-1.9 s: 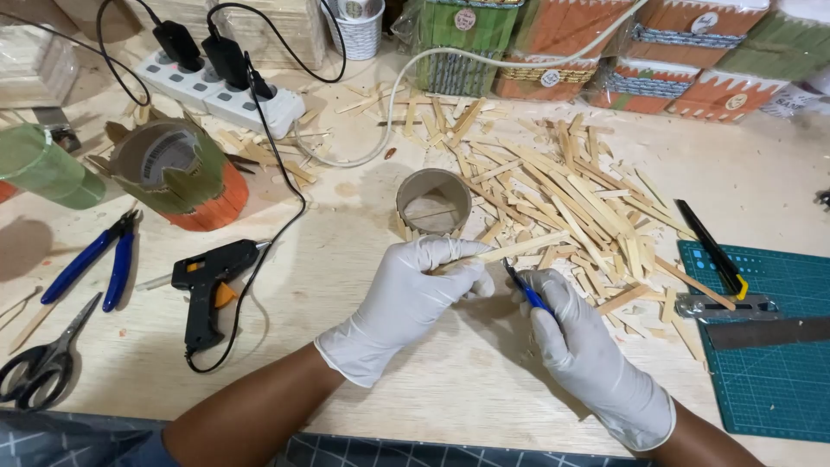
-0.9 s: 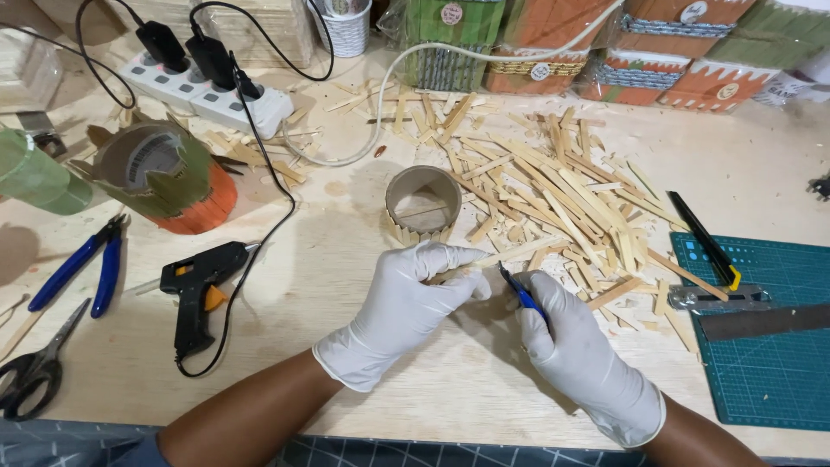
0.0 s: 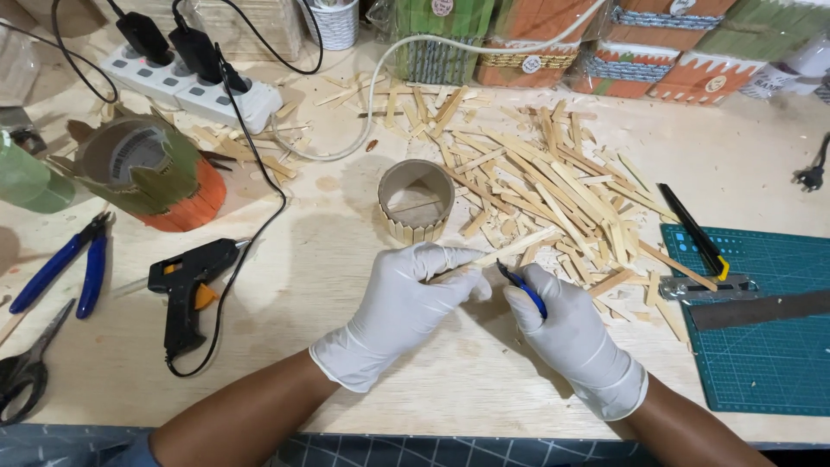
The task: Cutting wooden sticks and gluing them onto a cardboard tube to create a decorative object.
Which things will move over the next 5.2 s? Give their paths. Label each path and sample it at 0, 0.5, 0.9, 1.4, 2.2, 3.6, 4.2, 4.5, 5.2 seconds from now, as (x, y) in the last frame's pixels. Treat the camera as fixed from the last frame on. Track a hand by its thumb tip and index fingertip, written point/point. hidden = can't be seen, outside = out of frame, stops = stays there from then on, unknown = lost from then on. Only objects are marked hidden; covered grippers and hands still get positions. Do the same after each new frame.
blue-handled flush cutters: (523, 288) (516, 288) (516, 288) (515, 288) (518, 290) (593, 274) (562, 259) (534, 265) (503, 284)
flat wooden stick: (498, 256) (487, 251) (489, 252) (491, 254) (492, 261) (488, 263) (479, 261) (474, 237) (486, 248)
left hand: (490, 277)/(489, 257) (463, 271)/(475, 284) (465, 270)/(479, 284) (469, 280)/(478, 276) (470, 281)/(481, 287) (467, 272)/(477, 274) (522, 289)/(527, 280) (473, 261)/(488, 277) (470, 272)/(477, 266)
right hand: (510, 289)/(521, 294) (509, 302)/(518, 282) (513, 302)/(515, 286) (513, 301)/(518, 290) (505, 294)/(517, 303) (545, 268)/(562, 249) (506, 285)/(523, 272) (524, 275)/(509, 272) (518, 295)/(523, 304)

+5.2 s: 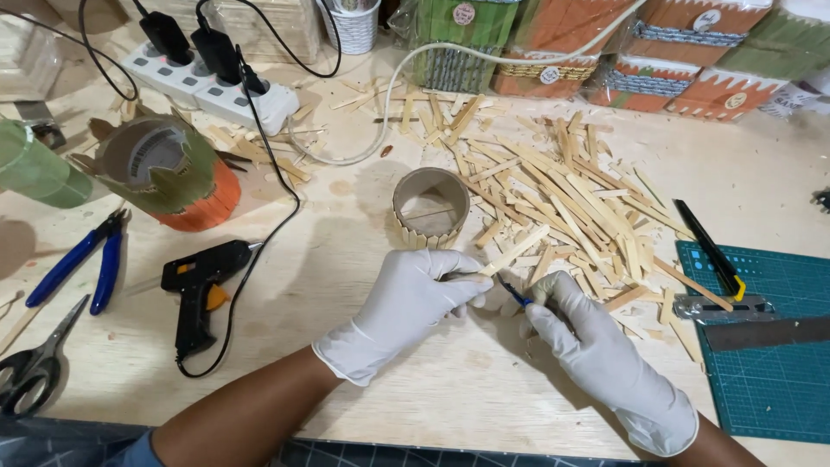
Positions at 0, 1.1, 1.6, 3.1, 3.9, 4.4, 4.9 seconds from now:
blue-handled flush cutters: (517, 296) (518, 296) (519, 299) (534, 314) (534, 309) stops
flat wooden stick: (503, 259) (506, 262) (507, 268) (516, 277) (520, 274) (518, 276) (495, 285)
left hand: (486, 283)/(493, 278) (489, 288)/(494, 273) (492, 294)/(494, 282) (501, 301)/(503, 293) stops
right hand: (532, 308)/(536, 317) (533, 310)/(543, 324) (529, 312)/(533, 312) (516, 314)/(507, 297) (528, 325)/(511, 282) (508, 304)/(533, 313) (502, 315)/(526, 305)

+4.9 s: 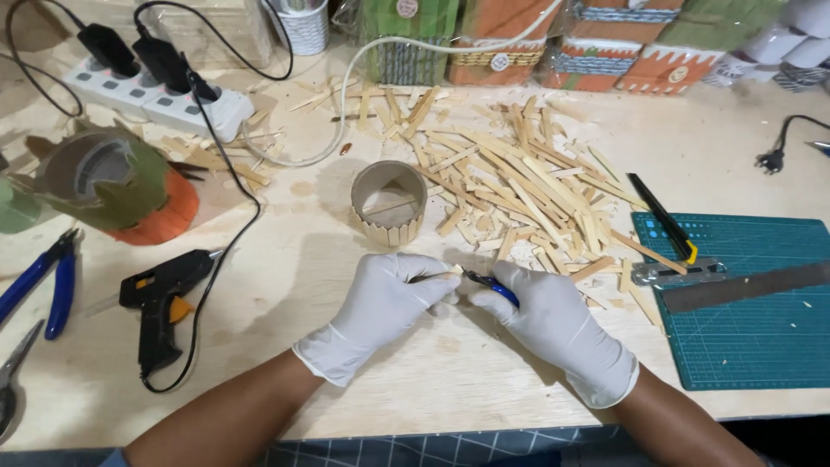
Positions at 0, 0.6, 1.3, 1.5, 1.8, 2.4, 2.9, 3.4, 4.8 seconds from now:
blue-handled flush cutters: (493, 285) (609, 148) (596, 94) (600, 117) (526, 264) (502, 256) (500, 260) (506, 246) (530, 247)
flat wooden stick: (451, 271) (444, 259) (445, 249) (446, 249) (447, 256) (445, 285) (444, 309) stops
short wooden stick piece: hidden hidden hidden (575, 112) (496, 271) (449, 267) (445, 248) (450, 224) (488, 259)
left hand: (462, 284)/(462, 274) (449, 269)/(454, 268) (438, 265)/(451, 258) (444, 267)/(455, 257) (438, 270)/(451, 262) (449, 279)/(455, 249) (453, 257)/(458, 267) (448, 238)/(450, 257) (463, 272)/(480, 248)
right hand: (462, 300)/(487, 288) (580, 178)/(588, 164) (574, 101)/(602, 107) (575, 139)/(586, 129) (510, 295)/(513, 279) (471, 276)/(479, 263) (477, 263)/(478, 267) (501, 256)/(513, 253) (505, 255)/(500, 250)

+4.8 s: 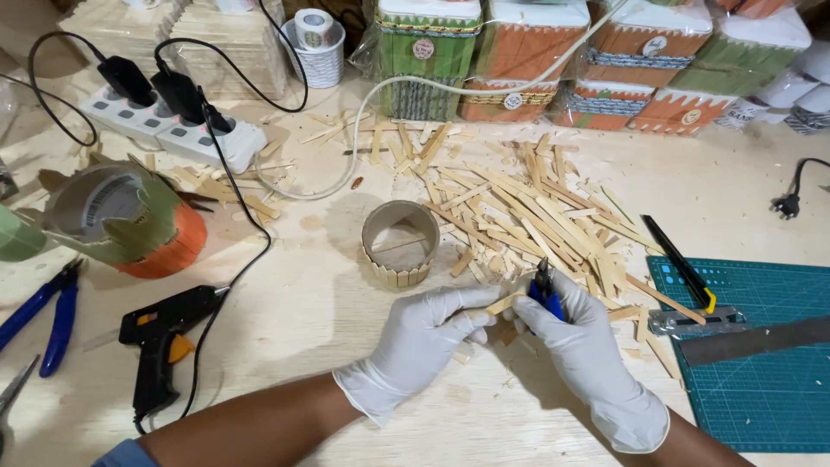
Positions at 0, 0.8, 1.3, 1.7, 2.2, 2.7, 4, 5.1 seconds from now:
blue-handled flush cutters: (546, 293) (538, 294) (529, 300) (508, 302) (503, 301) (507, 301) (509, 313) (514, 325)
short wooden stick piece: (502, 304) (501, 315) (467, 282) (468, 280) (467, 280) (467, 279) (471, 289) (479, 301)
left hand: (477, 317)/(494, 293) (500, 344)/(497, 297) (468, 294)/(473, 292) (467, 298)/(475, 288) (468, 301)/(471, 287) (466, 297)/(473, 280) (471, 306)/(477, 297) (481, 320)/(485, 302)
right hand: (519, 300)/(514, 294) (515, 304)/(511, 295) (517, 314)/(499, 289) (522, 314)/(493, 287) (518, 315)/(518, 320) (507, 315)/(514, 320) (500, 323)/(501, 294) (495, 327)/(513, 338)

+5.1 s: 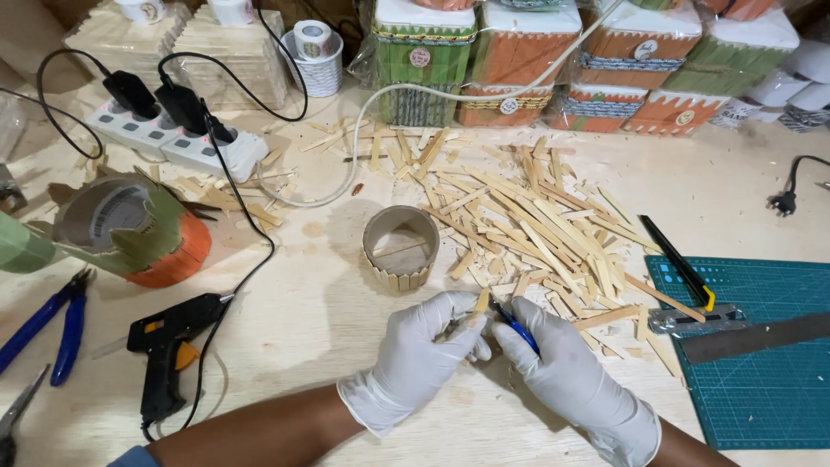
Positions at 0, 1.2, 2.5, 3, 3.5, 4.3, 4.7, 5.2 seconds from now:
blue-handled flush cutters: (516, 327) (507, 309) (514, 306) (508, 319) (507, 320) (515, 334) (508, 326) (502, 320)
short wooden stick piece: (481, 304) (473, 299) (470, 284) (470, 290) (471, 296) (483, 312) (477, 310) (471, 297)
left hand: (484, 322)/(487, 304) (476, 313)/(480, 303) (470, 300)/(474, 299) (474, 306)/(476, 298) (475, 309)/(477, 304) (485, 327)/(483, 316) (478, 322)/(477, 317) (475, 311)/(473, 310)
right hand: (498, 329)/(516, 340) (499, 320)/(502, 309) (511, 316)/(520, 317) (500, 328)/(513, 328) (499, 329)/(508, 326) (496, 334)/(513, 346) (492, 332)/(500, 333) (501, 327)/(508, 326)

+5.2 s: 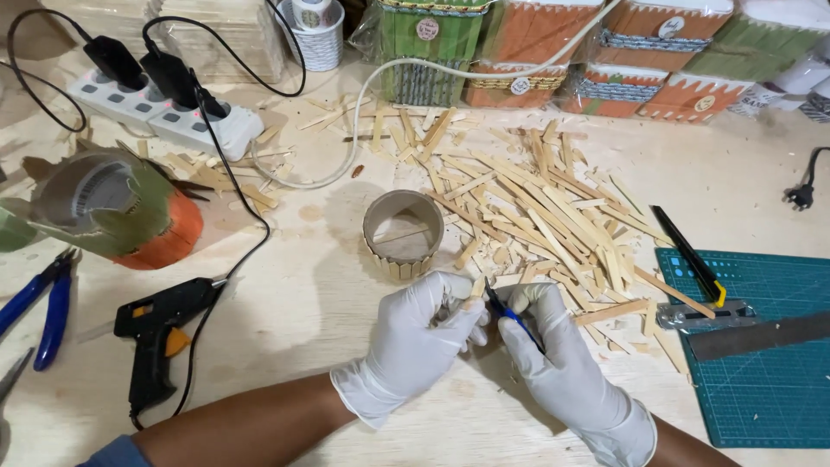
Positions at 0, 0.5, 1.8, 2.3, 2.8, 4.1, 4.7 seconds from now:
blue-handled flush cutters: (507, 314) (507, 313) (543, 298) (520, 302) (514, 315) (517, 313) (528, 300)
flat wooden stick: hidden hidden hidden hidden hidden (451, 339) (483, 307)
short wooden stick piece: (476, 289) (476, 293) (509, 309) (475, 278) (486, 293) (474, 266) (445, 314)
left hand: (479, 303)/(477, 303) (479, 308)/(477, 309) (496, 324)/(500, 334) (477, 295)/(476, 288) (488, 308)/(486, 307) (480, 278)/(472, 265) (447, 342)/(445, 321)
right hand: (506, 321)/(513, 319) (507, 320)/(514, 317) (515, 314)/(509, 303) (514, 319)/(520, 310) (507, 326)/(508, 318) (480, 328)/(495, 305) (492, 327)/(501, 292)

